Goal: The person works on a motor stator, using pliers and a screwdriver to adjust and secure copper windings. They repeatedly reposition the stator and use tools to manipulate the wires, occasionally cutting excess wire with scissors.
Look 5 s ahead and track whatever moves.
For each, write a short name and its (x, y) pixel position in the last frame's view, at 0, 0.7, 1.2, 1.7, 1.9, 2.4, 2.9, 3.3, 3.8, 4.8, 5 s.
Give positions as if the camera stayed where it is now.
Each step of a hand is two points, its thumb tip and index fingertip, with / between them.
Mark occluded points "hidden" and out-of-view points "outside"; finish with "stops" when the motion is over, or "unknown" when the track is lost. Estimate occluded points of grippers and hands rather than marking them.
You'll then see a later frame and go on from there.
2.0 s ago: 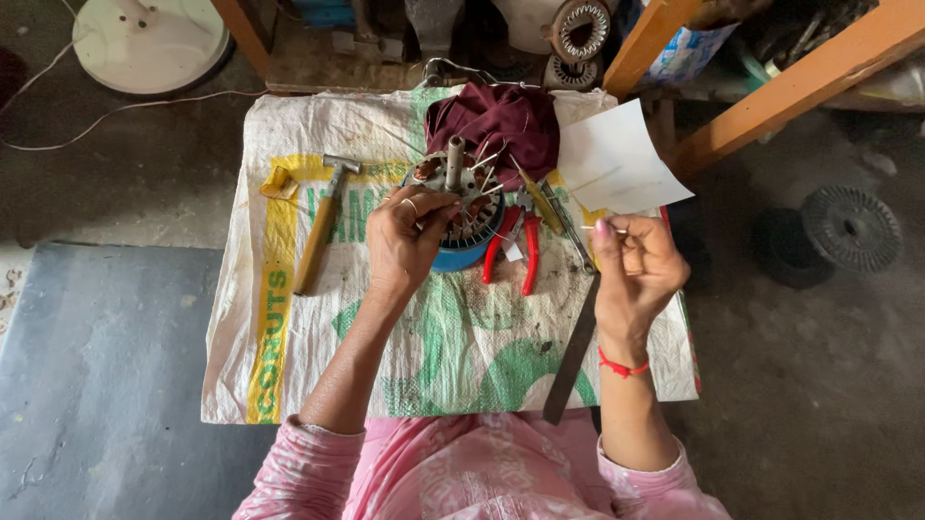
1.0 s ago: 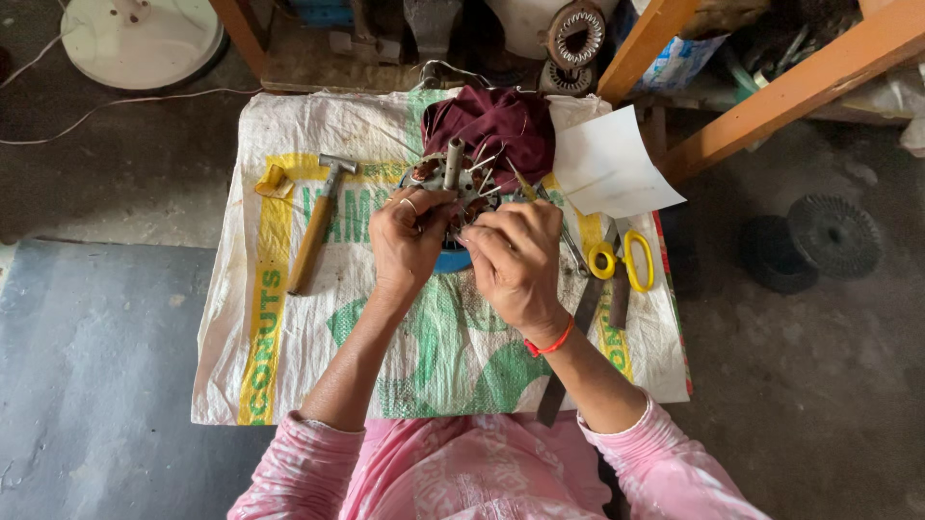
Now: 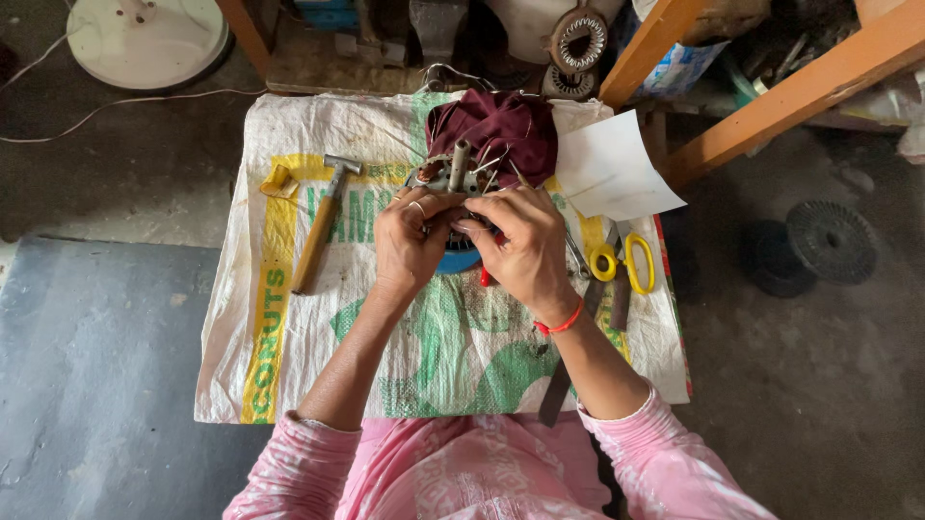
left hand: (453, 215)/(459, 193) (454, 215)/(462, 196) (447, 234)/(469, 192) (471, 224)/(475, 205) (474, 226)/(476, 207) (471, 222)/(469, 205) (479, 227)/(477, 210) (476, 224)/(478, 208) stops
right hand: (461, 223)/(469, 201) (477, 215)/(477, 205) (486, 210)/(489, 200) (487, 212)/(490, 201) (486, 215)/(490, 201) (463, 223)/(475, 200) (488, 201)/(493, 193) (490, 202)/(493, 196) (488, 241)/(476, 226) (485, 232)/(492, 226) (496, 209)/(501, 209)

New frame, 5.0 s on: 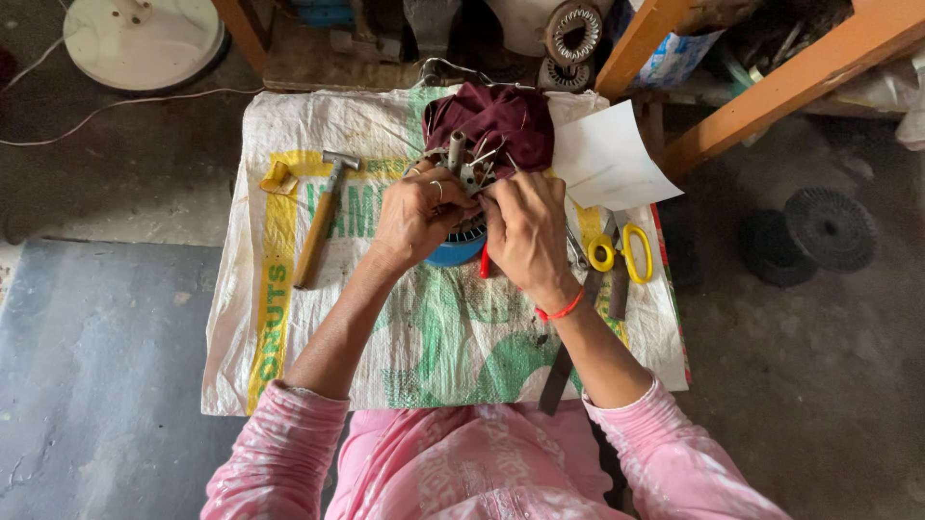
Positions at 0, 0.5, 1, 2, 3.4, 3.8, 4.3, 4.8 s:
right hand: (489, 201)/(494, 201) (481, 221)/(487, 222) (495, 202)/(498, 209) (493, 218)/(499, 221) (488, 217)/(497, 224) (498, 210)/(507, 217) (499, 217)/(503, 218) (491, 219)/(495, 220)

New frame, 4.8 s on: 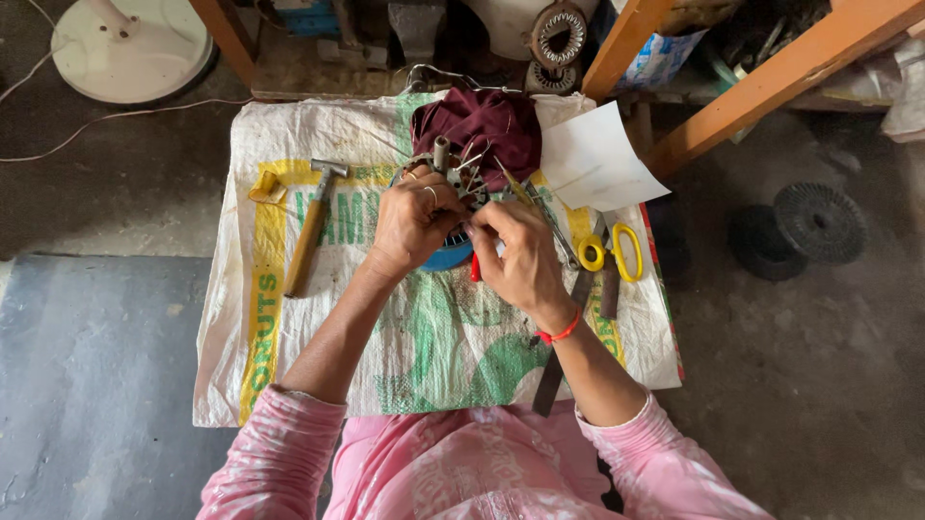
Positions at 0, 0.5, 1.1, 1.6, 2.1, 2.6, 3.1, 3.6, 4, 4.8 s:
right hand: (478, 224)/(482, 225) (483, 205)/(490, 205) (466, 219)/(466, 212) (466, 220)/(466, 214) (485, 199)/(489, 199) (469, 205)/(471, 206) (480, 211)/(483, 186) (469, 222)/(471, 206) (481, 215)/(476, 208) (472, 230)/(488, 203)

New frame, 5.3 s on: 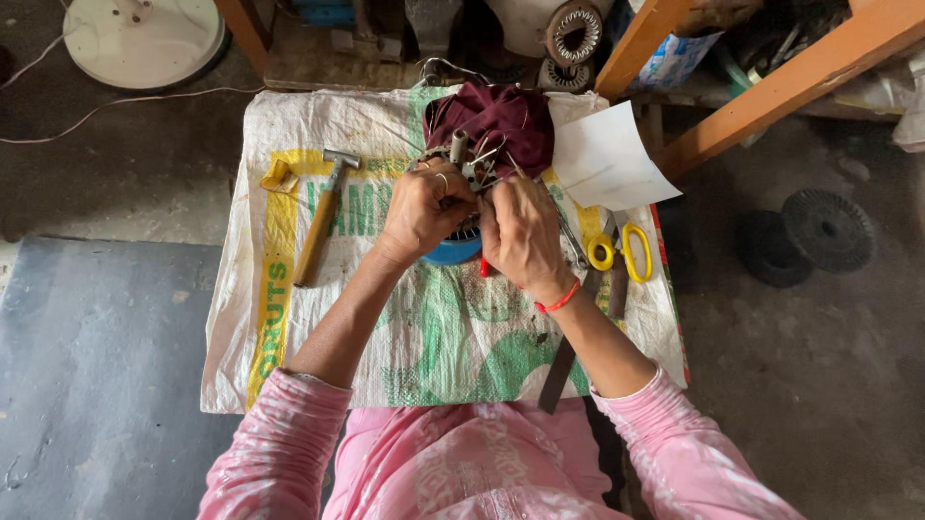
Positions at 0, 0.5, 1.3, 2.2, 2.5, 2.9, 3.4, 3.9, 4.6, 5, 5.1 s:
left hand: (471, 207)/(467, 199) (472, 208)/(469, 198) (471, 205)/(469, 197) (478, 208)/(470, 198) (473, 207)/(469, 197) (471, 204)/(470, 199) (476, 205)/(470, 195) (474, 203)/(471, 195) (472, 205)/(471, 196) (463, 205)/(458, 184) (448, 206)/(439, 186)
right hand: (485, 200)/(494, 203) (500, 198)/(506, 197) (487, 197)/(499, 206) (499, 205)/(489, 197) (487, 200)/(497, 204) (492, 195)/(502, 219) (490, 214)/(491, 195) (498, 202)/(494, 197) (489, 202)/(501, 224) (617, 166)/(564, 187) (624, 163)/(568, 181)

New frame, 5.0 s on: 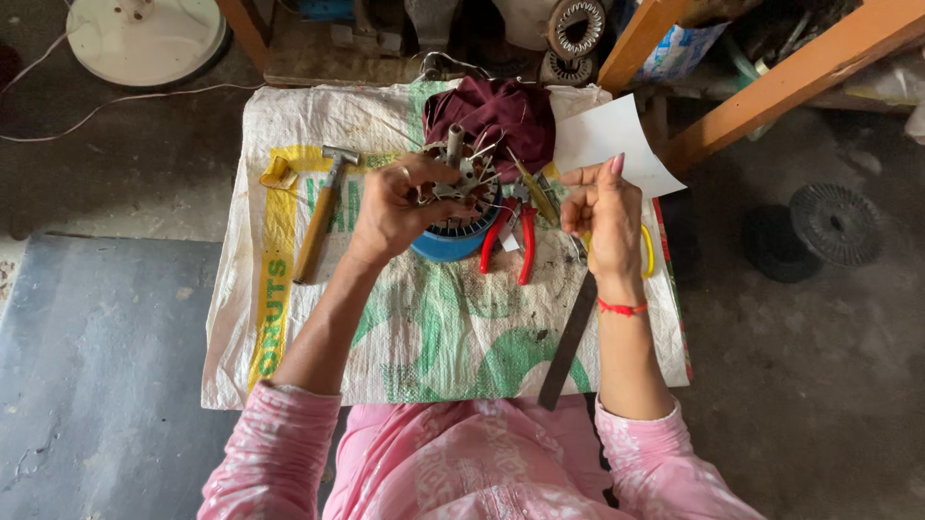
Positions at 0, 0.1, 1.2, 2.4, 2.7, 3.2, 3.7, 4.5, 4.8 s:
left hand: (459, 204)/(454, 183) (444, 205)/(434, 185) (416, 234)/(404, 216) (442, 220)/(443, 206) (439, 226)/(441, 208) (474, 275)/(460, 246) (513, 212)/(512, 191) (513, 215)/(514, 203) (515, 228)/(520, 214)
right hand: (613, 164)/(561, 186) (620, 162)/(565, 180) (530, 203)/(519, 204) (517, 212)/(514, 178) (512, 214)/(509, 183) (519, 209)/(528, 187) (522, 202)/(524, 203) (574, 151)/(534, 185) (505, 200)/(510, 199)

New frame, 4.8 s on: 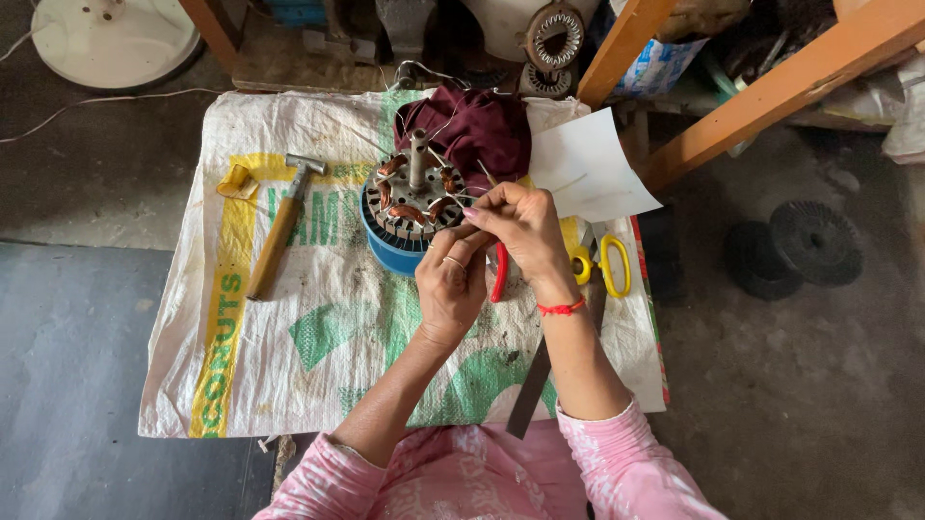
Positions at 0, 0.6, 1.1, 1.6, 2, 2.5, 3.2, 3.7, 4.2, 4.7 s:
short white insulating sleeve: (458, 204) (459, 206) (482, 218) (515, 259) hidden hidden hidden hidden hidden hidden
left hand: (481, 245)/(485, 230) (439, 237)/(418, 208) (439, 224)/(438, 212) (446, 227)/(445, 210) (444, 228)/(443, 206) (444, 230)/(440, 206) (451, 236)/(442, 201) (460, 238)/(458, 198) (456, 228)/(456, 203) (453, 225)/(463, 202)
right hand: (473, 213)/(478, 213) (465, 217)/(470, 210) (494, 225)/(496, 232) (517, 264)/(523, 258) (474, 221)/(478, 205) (461, 220)/(461, 213) (462, 215)/(459, 214) (475, 208)/(470, 217) (478, 209)/(473, 217) (487, 215)/(480, 225)

